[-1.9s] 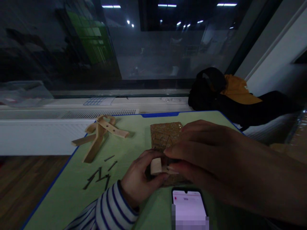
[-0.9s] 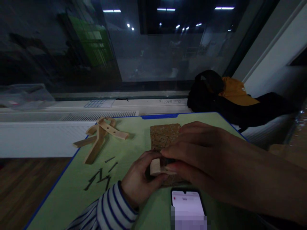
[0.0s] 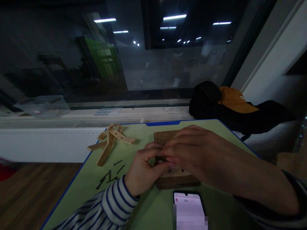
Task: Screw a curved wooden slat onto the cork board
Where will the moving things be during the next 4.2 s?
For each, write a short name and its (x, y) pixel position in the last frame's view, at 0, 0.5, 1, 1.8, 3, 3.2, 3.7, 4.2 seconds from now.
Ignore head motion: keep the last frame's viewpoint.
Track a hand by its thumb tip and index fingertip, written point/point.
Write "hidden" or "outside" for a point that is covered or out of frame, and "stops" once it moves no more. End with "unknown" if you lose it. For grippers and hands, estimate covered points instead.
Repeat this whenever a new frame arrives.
left hand: (174, 163)/(173, 159) (174, 164)/(170, 154) (171, 165)/(169, 161) (171, 167)/(168, 161) (172, 167)/(172, 171) (171, 168)/(173, 172) (172, 169)/(171, 166) (170, 169)/(173, 174)
right hand: (171, 163)/(166, 164) (177, 156)/(163, 161) (176, 157)/(166, 161) (176, 158)/(164, 162) (170, 160)/(162, 163) (168, 164)/(160, 164) (174, 161)/(159, 158) (169, 163)/(162, 165)

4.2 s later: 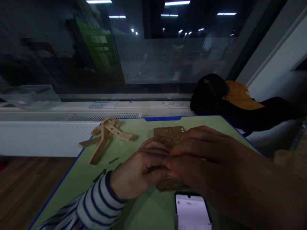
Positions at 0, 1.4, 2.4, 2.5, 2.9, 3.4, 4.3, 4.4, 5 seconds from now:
left hand: (174, 172)/(178, 178) (177, 172)/(174, 168) (171, 171)/(175, 173) (173, 171)/(173, 171) (173, 172)/(172, 172) (171, 173)/(178, 172) (172, 173)/(174, 177) (171, 173)/(176, 175) (177, 172)/(173, 171)
right hand: (175, 169)/(167, 171) (177, 168)/(171, 170) (175, 175)/(171, 174) (175, 172)/(170, 170) (177, 172)/(166, 165) (180, 172)/(173, 176) (182, 174)/(173, 177) (180, 173)/(174, 176) (181, 172)/(167, 167)

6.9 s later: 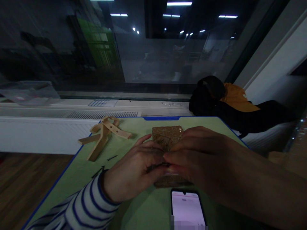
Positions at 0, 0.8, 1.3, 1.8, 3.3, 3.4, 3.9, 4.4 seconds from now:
black-handled screwdriver: hidden hidden (186, 155) (186, 189) (135, 199) (135, 197) (134, 196) (139, 205)
left hand: (169, 170)/(172, 172) (167, 168)/(171, 170) (168, 172)/(170, 144) (169, 206)/(172, 191) (93, 203)/(102, 199) (92, 197)/(101, 193) (86, 191)/(94, 183) (90, 187)/(97, 180)
right hand: (172, 169)/(169, 167) (171, 173)/(163, 166) (214, 169)/(187, 151) unknown

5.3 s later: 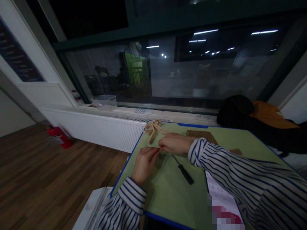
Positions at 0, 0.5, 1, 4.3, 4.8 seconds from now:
curved wooden slat: (234, 152) (234, 152) (234, 152) (210, 156) (210, 155)
dark metal screw: (169, 147) (177, 143) hidden hidden hidden
left hand: (159, 153)/(162, 150) (179, 146)/(177, 147) (197, 146)/(197, 142) unknown
right hand: (161, 152)/(159, 147) (183, 145)/(178, 144) (219, 145)/(210, 142) (216, 154)/(216, 158) (217, 153)/(218, 158)

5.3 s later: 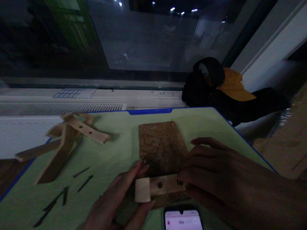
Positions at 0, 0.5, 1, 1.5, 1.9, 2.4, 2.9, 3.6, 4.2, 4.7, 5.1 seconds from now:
black-handled screwdriver: hidden hidden outside outside outside outside hidden hidden (231, 175) (211, 171) (205, 170)
curved wooden slat: (174, 183) (177, 181) (179, 185) (182, 190) (182, 190) (182, 190) (182, 190) (186, 193) (178, 181) stops
left hand: (144, 196)/(139, 165) (143, 194)/(145, 169) (132, 202)/(125, 162) outside/(111, 228) outside/(118, 221) outside outside (164, 193)/(152, 162) (156, 188)/(151, 162) stops
right hand: (188, 191)/(183, 193) (206, 193)/(196, 193) (211, 192)/(200, 182) unknown

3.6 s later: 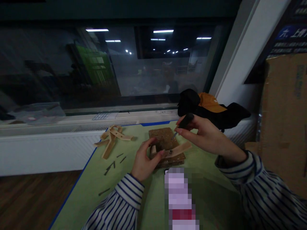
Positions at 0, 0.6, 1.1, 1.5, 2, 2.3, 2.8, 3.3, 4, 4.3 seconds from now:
black-handled screwdriver: (184, 123) (175, 130) (175, 135) (174, 136) stops
left hand: (162, 150)/(156, 139) (160, 156)/(156, 144) (159, 157)/(156, 145) (160, 156)/(156, 145) (160, 156)/(156, 145) (160, 156)/(156, 145) (163, 156)/(159, 141) (162, 157)/(161, 144) (162, 144)/(161, 137) (170, 142)/(172, 140)
right hand: (178, 131)/(177, 126) (175, 134)/(173, 126) (175, 140)/(171, 133) (175, 142)/(170, 136) (175, 142)/(170, 135) (175, 142)/(170, 135) (174, 141)/(170, 136) (174, 141)/(173, 137) stops

